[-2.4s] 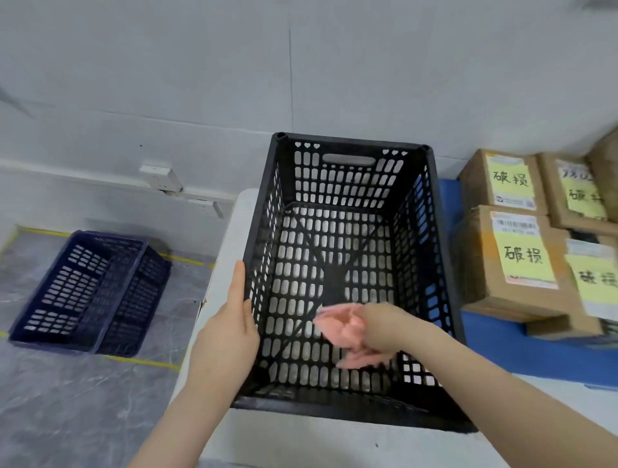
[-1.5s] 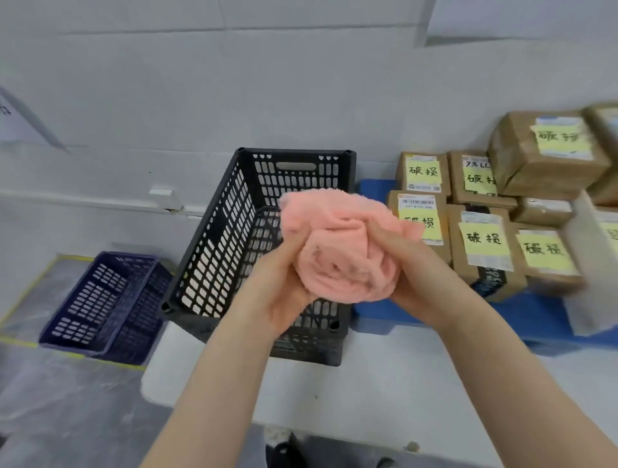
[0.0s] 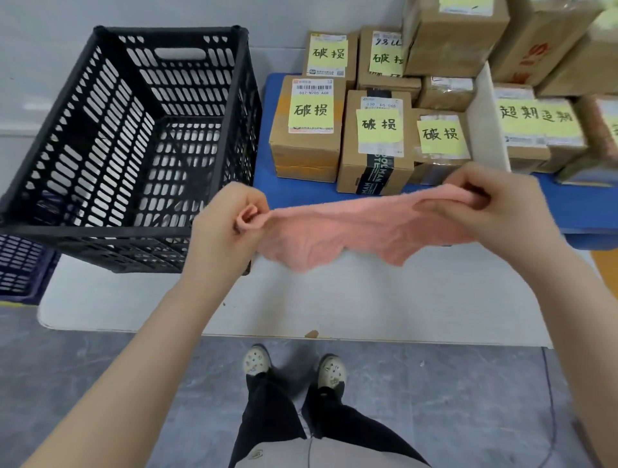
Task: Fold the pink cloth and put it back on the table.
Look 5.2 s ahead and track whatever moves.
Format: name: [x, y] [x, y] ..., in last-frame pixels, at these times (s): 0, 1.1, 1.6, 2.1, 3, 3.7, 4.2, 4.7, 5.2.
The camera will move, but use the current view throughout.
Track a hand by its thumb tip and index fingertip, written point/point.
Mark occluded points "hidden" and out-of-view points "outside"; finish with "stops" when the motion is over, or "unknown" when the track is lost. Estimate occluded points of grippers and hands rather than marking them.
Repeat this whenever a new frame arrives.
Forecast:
pink cloth: [352, 230] [349, 277] [348, 277] [327, 304] [325, 247] [327, 296] [326, 306] [316, 285] [316, 285]
left hand: [261, 215]/[262, 214] [300, 274]/[282, 256] [287, 286]/[284, 258] [300, 319]/[297, 300] [287, 255]/[270, 221] [296, 312]/[294, 318] [292, 318]/[287, 333] [308, 324]/[311, 296] [301, 300]/[303, 272]
right hand: [426, 203]/[444, 200] [408, 262]/[433, 246] [415, 274]/[417, 251] [351, 285]/[356, 279] [354, 247]/[351, 232] [352, 304]/[356, 303] [355, 309]/[358, 304] [328, 321]/[322, 290] [321, 299]/[318, 266]

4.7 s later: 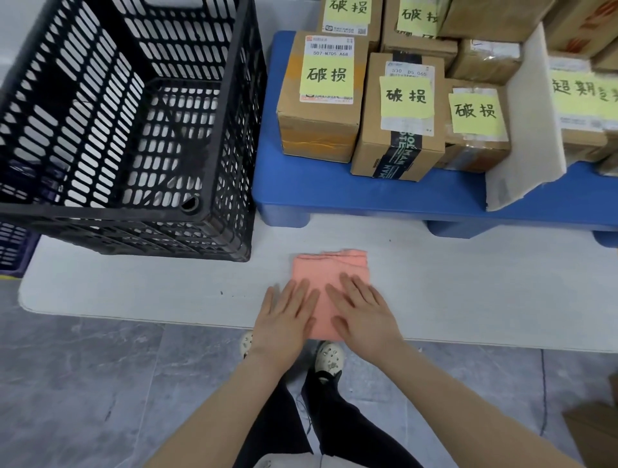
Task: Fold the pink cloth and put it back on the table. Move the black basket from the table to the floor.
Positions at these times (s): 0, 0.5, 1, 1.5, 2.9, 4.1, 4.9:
black plastic basket: [143, 130] [143, 130] [143, 130] [156, 144] [76, 163] outside outside
left hand: [312, 318]/[316, 288] [306, 291]/[308, 261] [267, 295]/[283, 263] outside outside outside outside
right hand: [334, 315]/[328, 282] [327, 290]/[325, 255] [332, 281]/[321, 257] [183, 124]/[198, 87] [108, 146]/[92, 85] outside outside

